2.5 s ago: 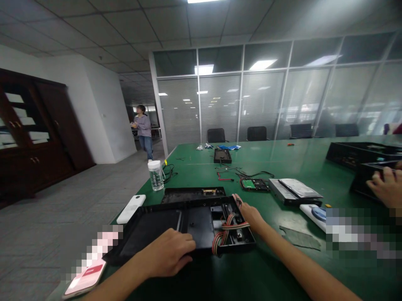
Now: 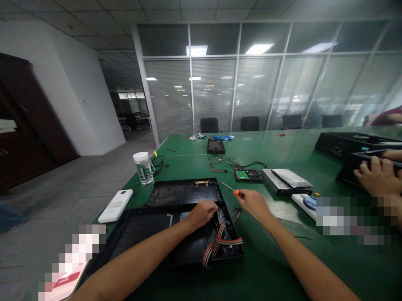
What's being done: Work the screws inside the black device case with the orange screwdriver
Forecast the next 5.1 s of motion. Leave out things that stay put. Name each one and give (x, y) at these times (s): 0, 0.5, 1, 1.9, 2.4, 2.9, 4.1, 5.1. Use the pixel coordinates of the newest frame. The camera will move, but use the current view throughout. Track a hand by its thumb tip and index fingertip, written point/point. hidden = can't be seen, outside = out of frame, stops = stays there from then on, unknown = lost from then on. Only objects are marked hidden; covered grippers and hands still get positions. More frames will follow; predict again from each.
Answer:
orange-handled screwdriver: (236, 192) (237, 188) (233, 201) (219, 199) (220, 198) (221, 199) (230, 202) hidden
left hand: (217, 210)/(218, 212) (215, 213)/(219, 211) (216, 213)/(219, 213) (216, 213)/(219, 213) (215, 213)/(218, 213) (216, 214)/(219, 213) (215, 213)/(219, 213) (200, 213)/(195, 213)
right hand: (236, 195)/(239, 200) (250, 190)/(245, 188) (241, 193)/(240, 198) (218, 191)/(221, 192) (220, 183)/(226, 188) (219, 186)/(226, 188) (236, 194)/(240, 200) unknown

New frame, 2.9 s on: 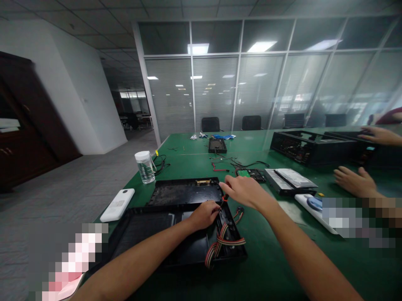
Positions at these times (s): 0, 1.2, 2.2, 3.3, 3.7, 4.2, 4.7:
orange-handled screwdriver: (224, 199) (233, 202) hidden hidden (229, 210) (240, 199) (242, 199)
black case panel with ribbon cables: (174, 235) (174, 235) hidden hidden (174, 196) (175, 191) (175, 191)
black case panel with small gold circuit board: (185, 191) (185, 191) (185, 191) (173, 206) (174, 243) (178, 232) (178, 232)
left hand: (218, 213)/(221, 213) (218, 213)/(221, 213) (202, 213)/(197, 213) (178, 234)/(179, 232) (174, 280)/(177, 278) (203, 247)/(204, 233) (217, 217)/(218, 216)
right hand: (222, 186)/(229, 187) (239, 194)/(243, 200) unknown

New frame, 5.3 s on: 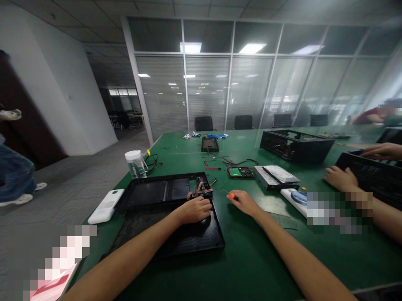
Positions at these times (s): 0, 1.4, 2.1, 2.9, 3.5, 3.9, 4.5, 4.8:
orange-handled screwdriver: (231, 195) (234, 191) (235, 194) (225, 197) (222, 198) (221, 198) (221, 198) (214, 194)
left hand: (209, 215)/(207, 215) (209, 207)/(210, 210) (210, 210)/(211, 210) (210, 210)/(211, 204) stops
right hand: (228, 198)/(230, 202) (231, 193)/(234, 198) (243, 180)/(244, 186) (231, 189)/(231, 193) (226, 190)/(227, 193) (225, 190)/(226, 193) (225, 189)/(227, 192) (214, 184)/(220, 184)

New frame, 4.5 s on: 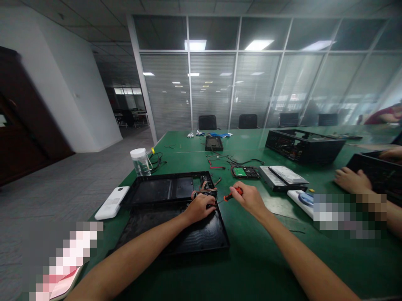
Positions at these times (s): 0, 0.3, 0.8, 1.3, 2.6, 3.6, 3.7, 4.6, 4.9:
orange-handled screwdriver: (227, 197) (220, 194) (218, 192) (217, 194) (219, 271) hidden hidden (229, 194) (225, 196)
black case panel with ribbon cables: (170, 189) (170, 189) (170, 189) (170, 189) (169, 189) (167, 220) (162, 233) (169, 229) (169, 229)
black case panel with small gold circuit board: (173, 229) (173, 229) (173, 229) (173, 229) (173, 233) hidden hidden (179, 187) (179, 187)
left hand: (215, 209)/(216, 203) (215, 210)/(216, 204) (215, 209)/(215, 204) (214, 209)/(216, 204) (189, 195)/(187, 193) (180, 256)/(182, 257) (178, 272)/(182, 274) (196, 205)/(197, 206) (196, 200)/(197, 201)
right hand: (231, 189)/(233, 192) (219, 184)/(225, 184) (213, 180)/(222, 180) (212, 187)/(220, 186) (230, 268)/(222, 254) unknown

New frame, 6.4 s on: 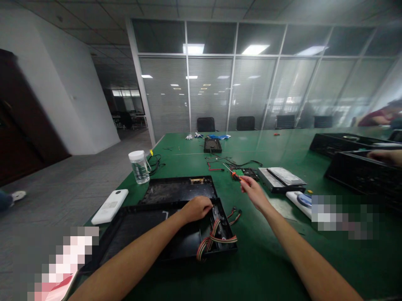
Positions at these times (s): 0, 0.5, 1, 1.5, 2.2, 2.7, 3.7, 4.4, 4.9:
orange-handled screwdriver: (235, 175) (230, 197) (221, 198) (213, 197) (214, 195) (214, 194) (252, 182) (247, 286) (247, 265)
black case panel with ribbon cables: (166, 231) (166, 231) (166, 231) (166, 231) (166, 231) (166, 231) (166, 231) (173, 236) (177, 238)
left hand: (211, 209)/(213, 211) (211, 209)/(214, 208) (211, 210)/(213, 210) (210, 210)/(213, 210) (210, 210)/(213, 210) (210, 210)/(213, 209) (209, 204)/(212, 204) (191, 200)/(186, 198) (182, 200)/(183, 197)
right hand: (242, 183)/(240, 180) (240, 187)/(238, 192) (223, 188)/(230, 191) (207, 184)/(214, 184) (210, 181)/(217, 180) (213, 181)/(221, 181) (252, 184)/(251, 188) (243, 266)/(238, 265) (249, 255)/(245, 252)

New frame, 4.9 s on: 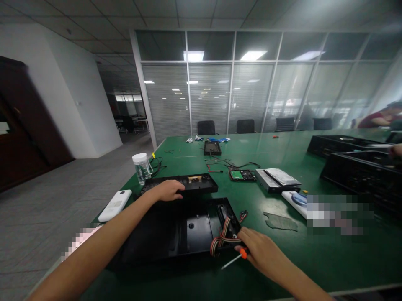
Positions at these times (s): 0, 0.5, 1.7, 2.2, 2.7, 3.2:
orange-handled screwdriver: (240, 255) hidden (235, 196) (235, 195) (238, 178) (227, 195)
black case panel with ribbon cables: (177, 231) hidden (171, 189) stops
black case panel with small gold circuit board: (180, 185) (168, 222) (174, 225) stops
left hand: (182, 198)/(182, 195) (174, 249)/(172, 249) (209, 209)/(211, 210) (212, 204)/(213, 207) (211, 206)/(213, 207) (210, 206)/(212, 202)

